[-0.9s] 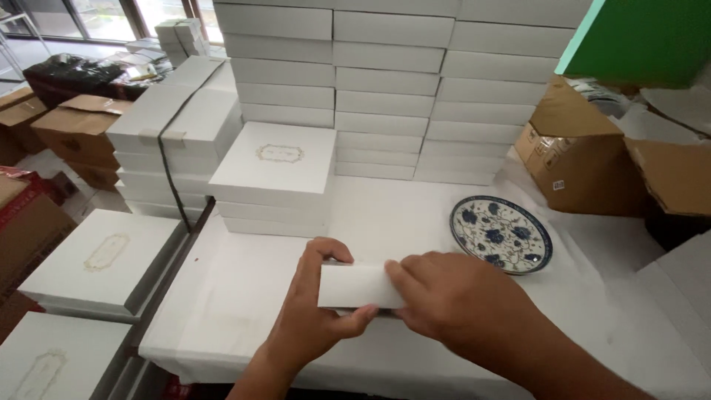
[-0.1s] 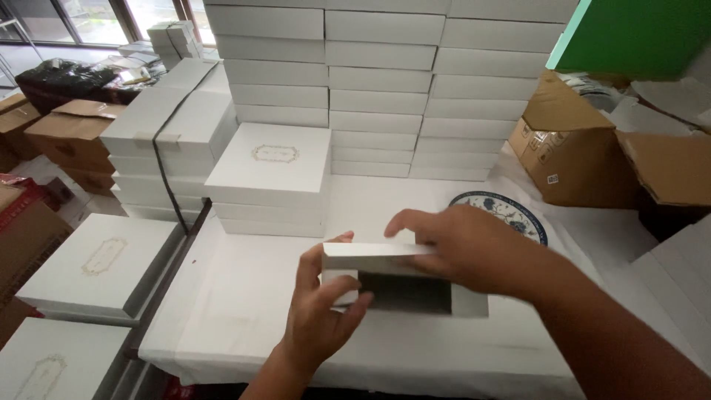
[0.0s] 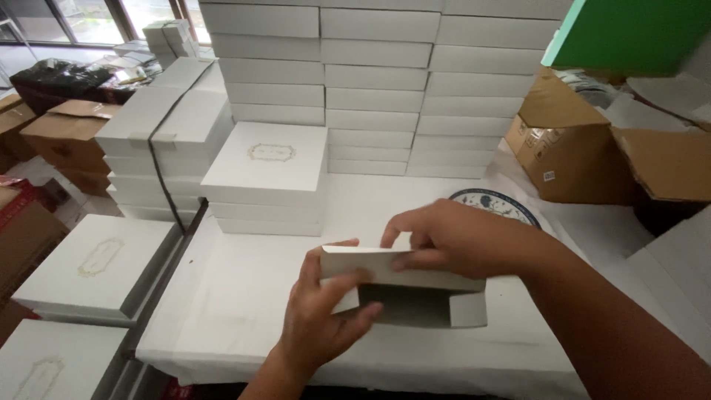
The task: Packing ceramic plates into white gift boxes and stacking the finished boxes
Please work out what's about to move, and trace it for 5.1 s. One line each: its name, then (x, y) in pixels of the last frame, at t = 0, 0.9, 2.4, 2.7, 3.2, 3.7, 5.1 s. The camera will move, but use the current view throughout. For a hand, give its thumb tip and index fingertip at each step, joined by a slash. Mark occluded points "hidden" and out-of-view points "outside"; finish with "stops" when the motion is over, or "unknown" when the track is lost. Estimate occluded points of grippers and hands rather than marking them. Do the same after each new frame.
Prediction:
white gift box with gold emblem: (404, 289) (393, 278) (391, 236) (403, 248) (416, 277) (425, 281) (454, 311)
blue and white floral ceramic plate: (495, 213) (495, 213) (531, 260) (517, 278) (518, 292) hidden hidden
left hand: (378, 300)/(368, 275) (297, 308)/(338, 263) (456, 318)/(454, 278) (467, 339)/(469, 303) (485, 383)/(486, 331) (375, 280)/(369, 249) (370, 300)/(402, 307)
right hand: (394, 264)/(390, 261) (495, 265)/(496, 219) (592, 279)/(608, 255) (561, 288)/(551, 266) (521, 288)/(522, 269) (497, 286)/(485, 268) (490, 252)/(473, 224)

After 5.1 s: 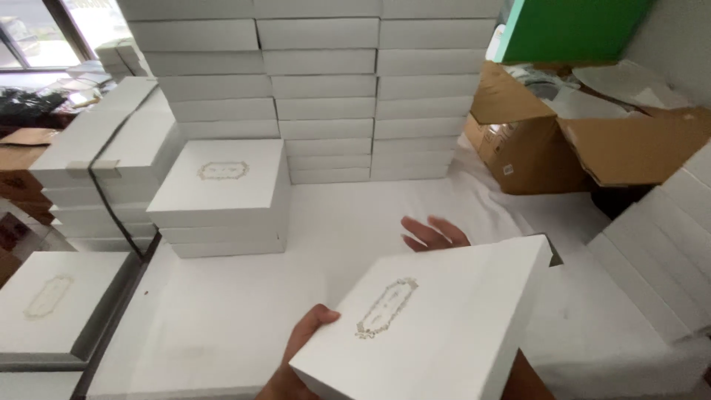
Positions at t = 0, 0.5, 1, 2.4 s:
white gift box with gold emblem: (420, 320) (392, 259) (378, 264) (368, 273)
blue and white floral ceramic plate: hidden (385, 243) (367, 253) hidden
left hand: (336, 317)/(371, 320) (280, 285)/(293, 243) (317, 290)/(288, 236) (294, 276)/(295, 265)
right hand: (450, 257)/(433, 229) (393, 280)/(413, 268) (388, 278)/(445, 226) (442, 265)/(446, 258)

